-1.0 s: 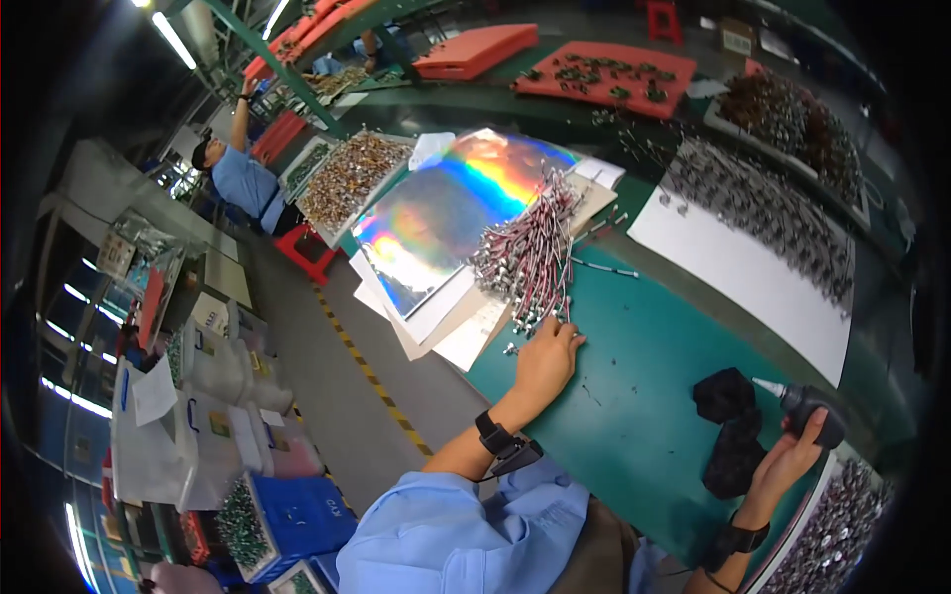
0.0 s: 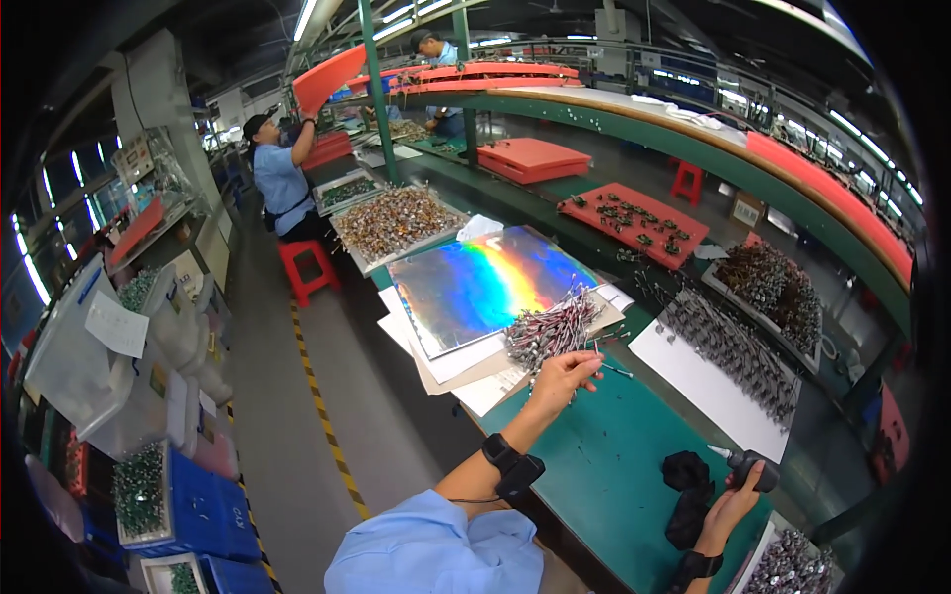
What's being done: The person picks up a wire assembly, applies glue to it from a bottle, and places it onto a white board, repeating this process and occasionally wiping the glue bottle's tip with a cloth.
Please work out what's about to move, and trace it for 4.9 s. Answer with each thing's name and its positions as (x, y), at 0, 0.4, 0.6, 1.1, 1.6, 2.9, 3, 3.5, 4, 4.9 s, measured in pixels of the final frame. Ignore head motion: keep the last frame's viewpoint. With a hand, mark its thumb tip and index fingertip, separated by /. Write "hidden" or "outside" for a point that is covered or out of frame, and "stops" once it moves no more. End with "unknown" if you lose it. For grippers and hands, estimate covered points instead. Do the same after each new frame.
dark glue bottle with pointed nozzle: (750, 468) (747, 472) (742, 457) (709, 423) (708, 388) (732, 416) stops
red, white and black wire assembly: (597, 346) (597, 367) (581, 375) (513, 373) (565, 354) (693, 385) stops
left hand: (596, 361)/(602, 360) (602, 385)/(607, 385) (588, 398)/(593, 397) (525, 406)/(534, 403) (569, 373)/(575, 375) (684, 410)/(687, 405) stops
right hand: (766, 465)/(750, 464) (764, 470)/(752, 462) (761, 455)/(749, 445) (728, 409)/(711, 408) (727, 373)/(711, 373) (732, 413)/(744, 412) (728, 413)/(741, 412) stops

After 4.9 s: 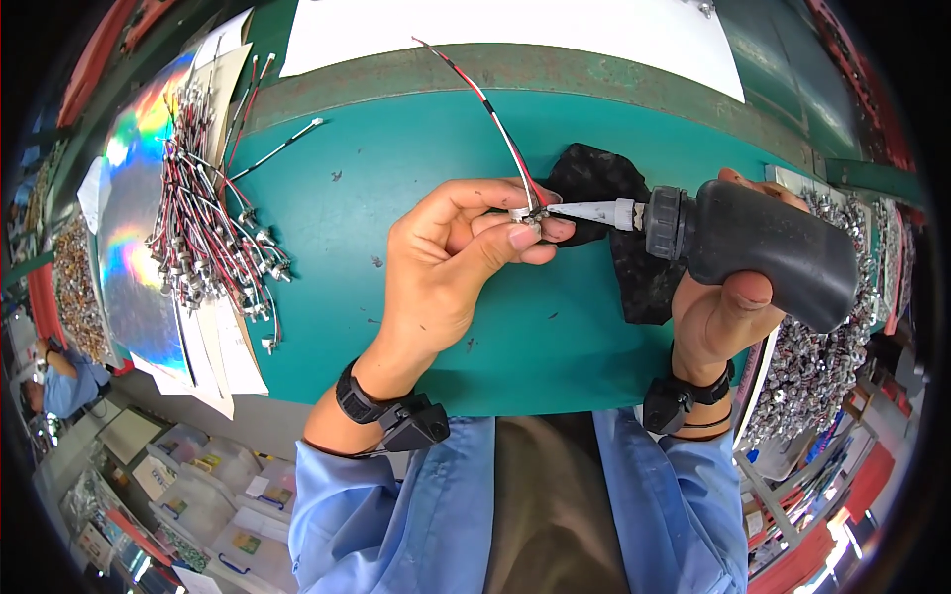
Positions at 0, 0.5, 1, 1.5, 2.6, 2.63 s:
dark glue bottle with pointed nozzle: (747, 242) (734, 221) (856, 209) (856, 185) (866, 304) (867, 305)
red, white and black wire assembly: (495, 119) (493, 109) outside outside hidden hidden
left hand: (523, 228)/(526, 197) (517, 218)/(518, 181) outside outside (265, 343)/(235, 340) (262, 347)/(232, 345)
right hand: (748, 299)/(779, 180) (739, 281)/(766, 163) (878, 233)/(858, 175) (879, 202)/(861, 160) (890, 326)/(873, 265) (891, 326)/(875, 265)

